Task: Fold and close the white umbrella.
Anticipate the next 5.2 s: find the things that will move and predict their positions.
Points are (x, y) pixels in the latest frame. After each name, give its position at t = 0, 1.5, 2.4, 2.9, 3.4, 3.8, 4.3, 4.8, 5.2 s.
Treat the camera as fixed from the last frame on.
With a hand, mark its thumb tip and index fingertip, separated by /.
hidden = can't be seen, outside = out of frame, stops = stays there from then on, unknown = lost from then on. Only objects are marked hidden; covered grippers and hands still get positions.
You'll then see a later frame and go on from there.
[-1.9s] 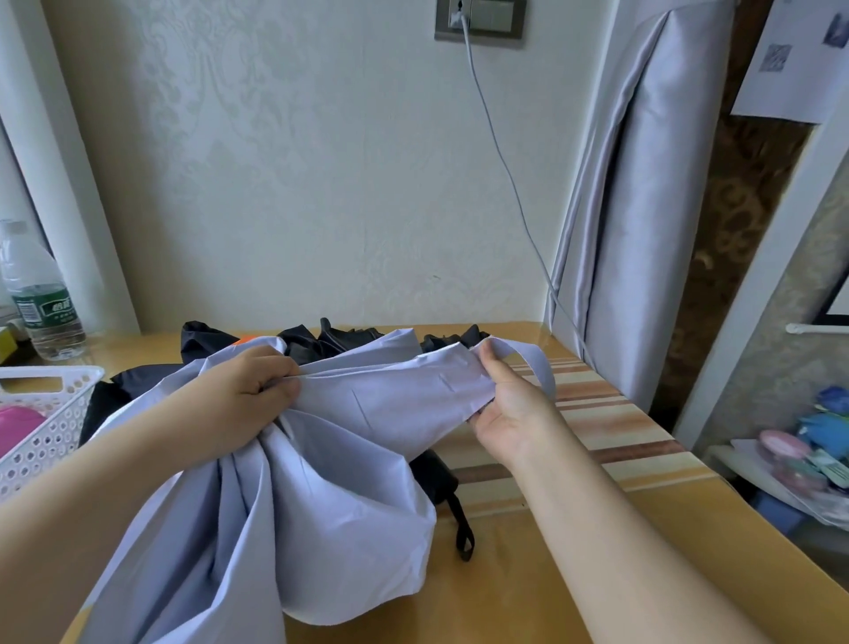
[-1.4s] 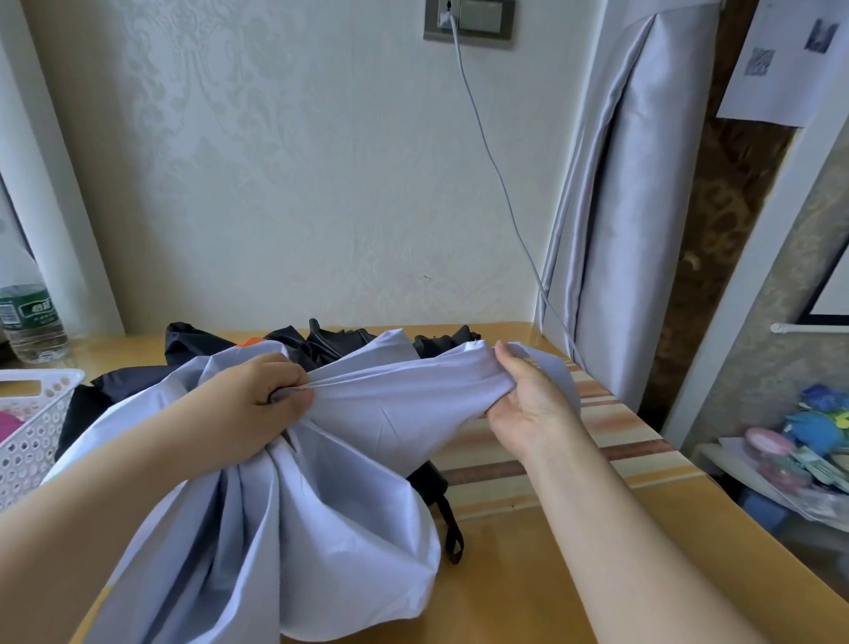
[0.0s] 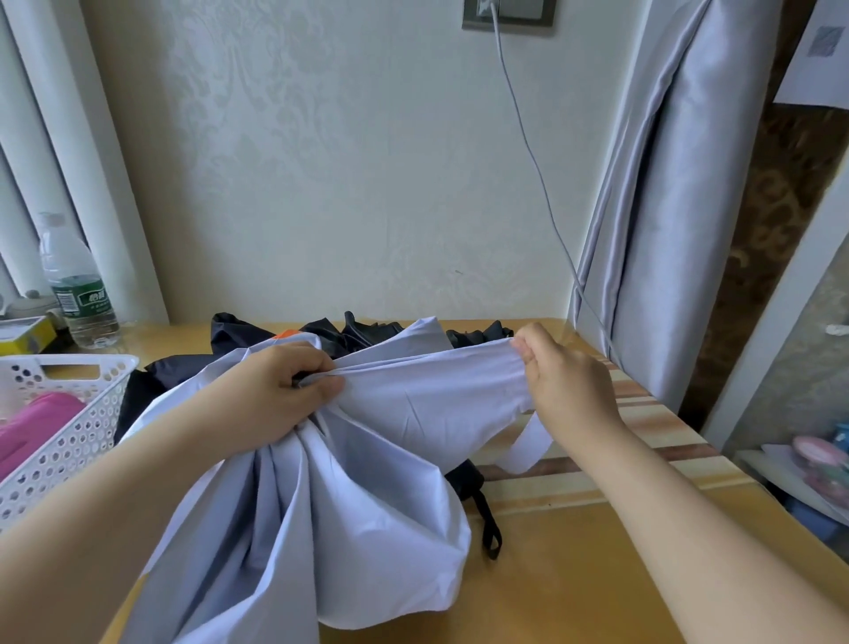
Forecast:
white folding umbrella: (352, 438) (302, 447) (306, 435) (302, 443) (299, 447) (303, 446) (308, 456) (313, 450) (316, 452)
left hand: (337, 371)/(313, 391) (318, 363)/(303, 389) (303, 365)/(290, 367) (303, 372)/(290, 366) (300, 393)/(319, 368) (318, 403)/(323, 386) (331, 414)/(322, 395) (318, 391)/(330, 374) (321, 396)/(339, 382)
right hand: (524, 347)/(524, 351) (342, 395)/(340, 392) (481, 363)/(482, 343) (444, 337)/(413, 340) (339, 415)/(313, 395) (346, 411)/(333, 408) (347, 415)/(290, 384) (360, 401)/(350, 411) (362, 420)/(348, 400)

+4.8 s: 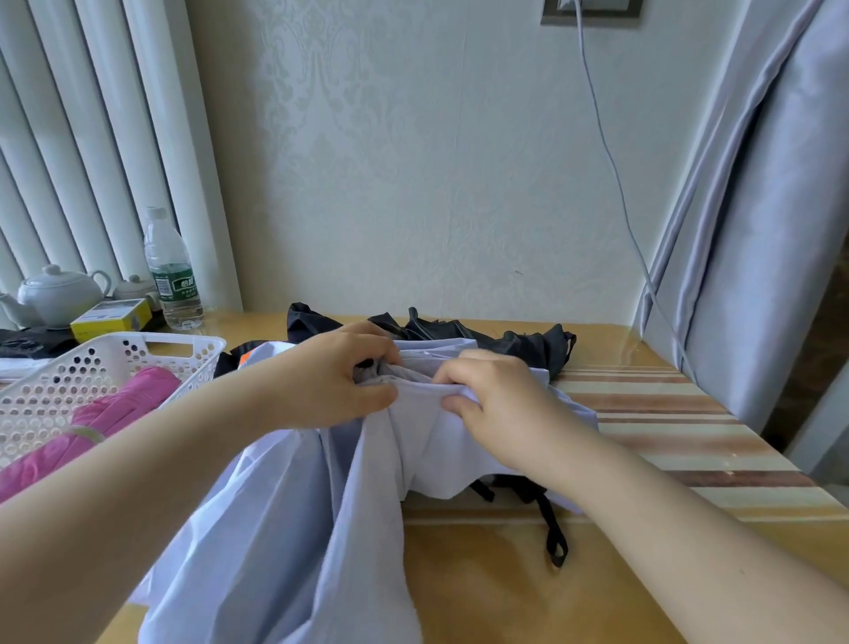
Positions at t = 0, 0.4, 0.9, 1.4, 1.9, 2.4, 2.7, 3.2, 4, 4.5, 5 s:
white folding umbrella: (391, 438) (396, 441) (395, 441) (398, 439) (401, 445) (409, 445) (407, 442) (391, 436) (389, 433) (413, 449) (384, 438)
left hand: (397, 383)/(407, 367) (405, 387)/(417, 375) (400, 386)/(402, 382) (393, 386)/(405, 364) (401, 397)/(409, 377) (408, 394)/(415, 379) (401, 386)/(404, 387) (373, 367)/(390, 376) (382, 369)/(388, 373) (414, 383)/(414, 375) (387, 368)/(404, 371)
right hand: (437, 395)/(428, 404) (440, 414)/(427, 393) (417, 393)/(377, 371) (441, 396)/(439, 410) (444, 414)/(446, 396) (428, 410)/(458, 425) (445, 400)/(465, 380) (545, 408)/(543, 389) (552, 372)/(566, 387) (438, 409)/(408, 386) (346, 467)/(379, 396)

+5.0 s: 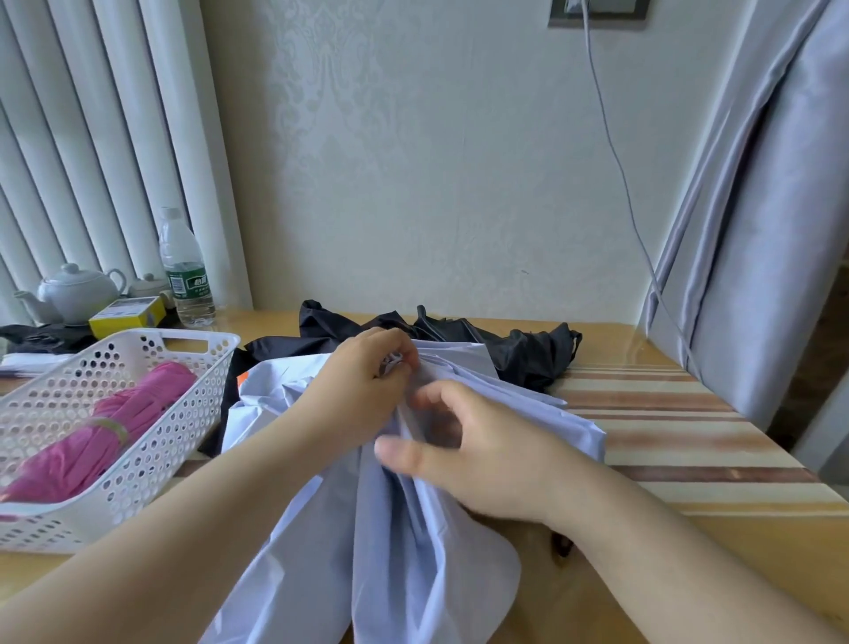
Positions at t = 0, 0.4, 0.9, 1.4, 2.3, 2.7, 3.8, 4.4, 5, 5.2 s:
white folding umbrella: (398, 428) (406, 446) (392, 450) (385, 451) (390, 454) (394, 450) (404, 456) (396, 454) (403, 449) (407, 448)
left hand: (399, 362)/(416, 365) (393, 355)/(419, 371) (387, 348)/(411, 362) (366, 391)/(415, 371) (407, 407)/(427, 378) (395, 398)/(412, 367) (428, 411)/(392, 367) (414, 411)/(380, 368) (414, 397)/(426, 370) (416, 399)/(436, 384)
right hand: (366, 452)/(393, 388) (527, 429)/(495, 428) (407, 454)/(413, 423) (424, 418)/(421, 424) (399, 404)/(401, 411) (433, 424)/(446, 416) (415, 395)/(421, 404) (417, 397)/(451, 400) (413, 386)/(428, 369) (420, 382)/(421, 383)

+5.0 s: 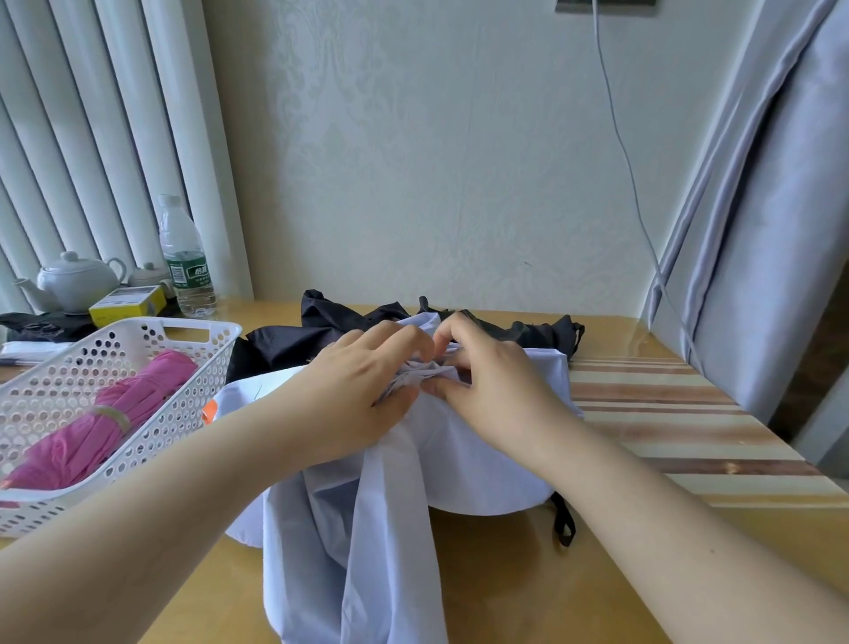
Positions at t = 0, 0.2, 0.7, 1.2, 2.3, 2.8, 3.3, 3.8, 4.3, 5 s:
white folding umbrella: (407, 438) (411, 437) (411, 430) (388, 422) (397, 430) (420, 435) (419, 439) (411, 431) stops
left hand: (419, 387)/(431, 360) (420, 388)/(440, 374) (400, 368)/(420, 348) (358, 356)/(369, 326) (378, 366)/(372, 343) (411, 386)/(408, 361) (432, 397)/(426, 365) (416, 374)/(400, 360) (415, 372)/(406, 354) (407, 370)/(408, 359)
right hand: (417, 376)/(433, 358) (424, 372)/(426, 373) (438, 388)/(464, 369) (507, 411)/(531, 396) (533, 411)/(524, 384) (438, 373)/(421, 376) (414, 372)/(415, 377) (441, 387)/(416, 378) (434, 371)/(404, 360) (424, 373)/(452, 397)

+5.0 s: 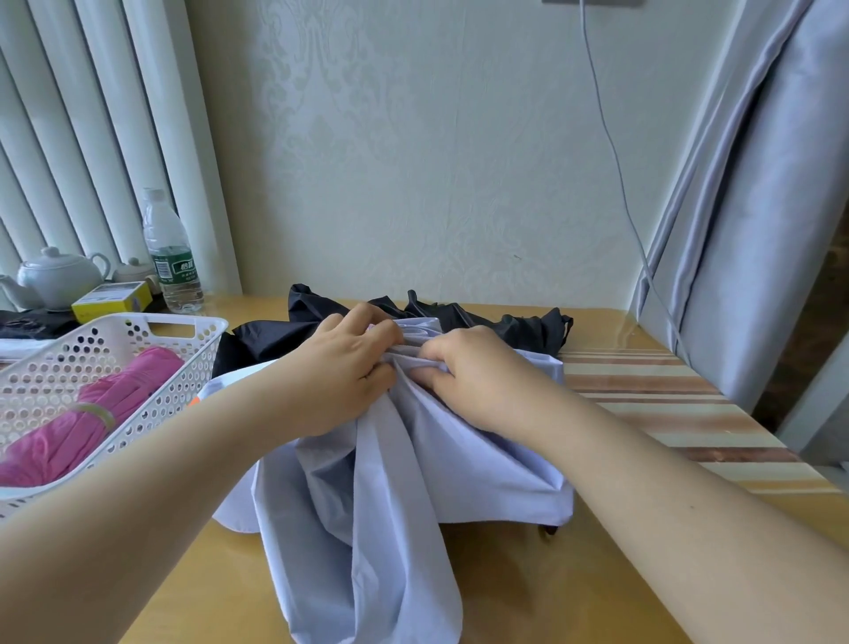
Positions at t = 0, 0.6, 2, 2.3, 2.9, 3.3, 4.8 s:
white folding umbrella: (395, 428) (373, 411) (380, 402) (391, 404) (385, 409) (390, 420) (396, 431)
left hand: (391, 362)/(394, 351) (347, 343)/(340, 328) (360, 331)/(351, 331) (372, 347)/(363, 335) (373, 354)/(366, 338) (404, 368)/(396, 354) (396, 370)/(411, 357)
right hand: (409, 365)/(436, 388) (494, 365)/(501, 350) (533, 344)/(531, 353) (485, 362)/(504, 342) (557, 312)/(570, 329) (411, 361)/(394, 343) (439, 392)/(418, 363)

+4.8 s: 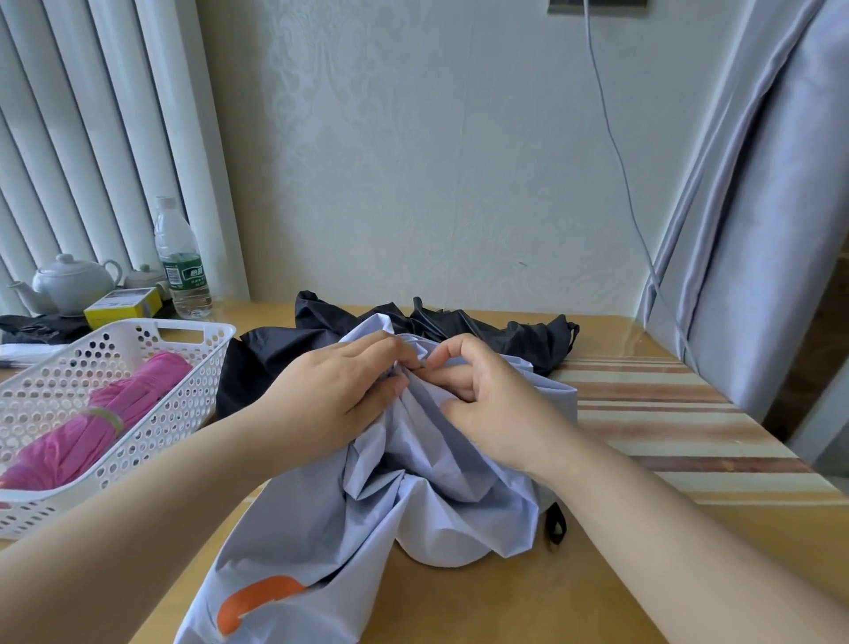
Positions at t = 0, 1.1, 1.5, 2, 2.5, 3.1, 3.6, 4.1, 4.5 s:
white folding umbrella: (402, 438) (401, 431) (403, 420) (392, 417) (377, 414) (372, 421) (400, 419) (410, 420) (409, 420)
left hand: (402, 377)/(417, 364) (390, 365)/(391, 370) (388, 351)/(384, 355) (379, 341)/(384, 349) (368, 426)/(389, 343) (368, 399)/(406, 348) (369, 376)/(404, 359) (398, 373)/(422, 371) (387, 380)/(403, 385)
right hand: (445, 399)/(424, 370) (449, 429)/(445, 376) (500, 400)/(489, 381) (404, 464)/(397, 441) (398, 429)/(402, 447) (373, 416)/(383, 430) (411, 415)/(421, 426) (415, 418)/(402, 394) (414, 433)/(427, 449)

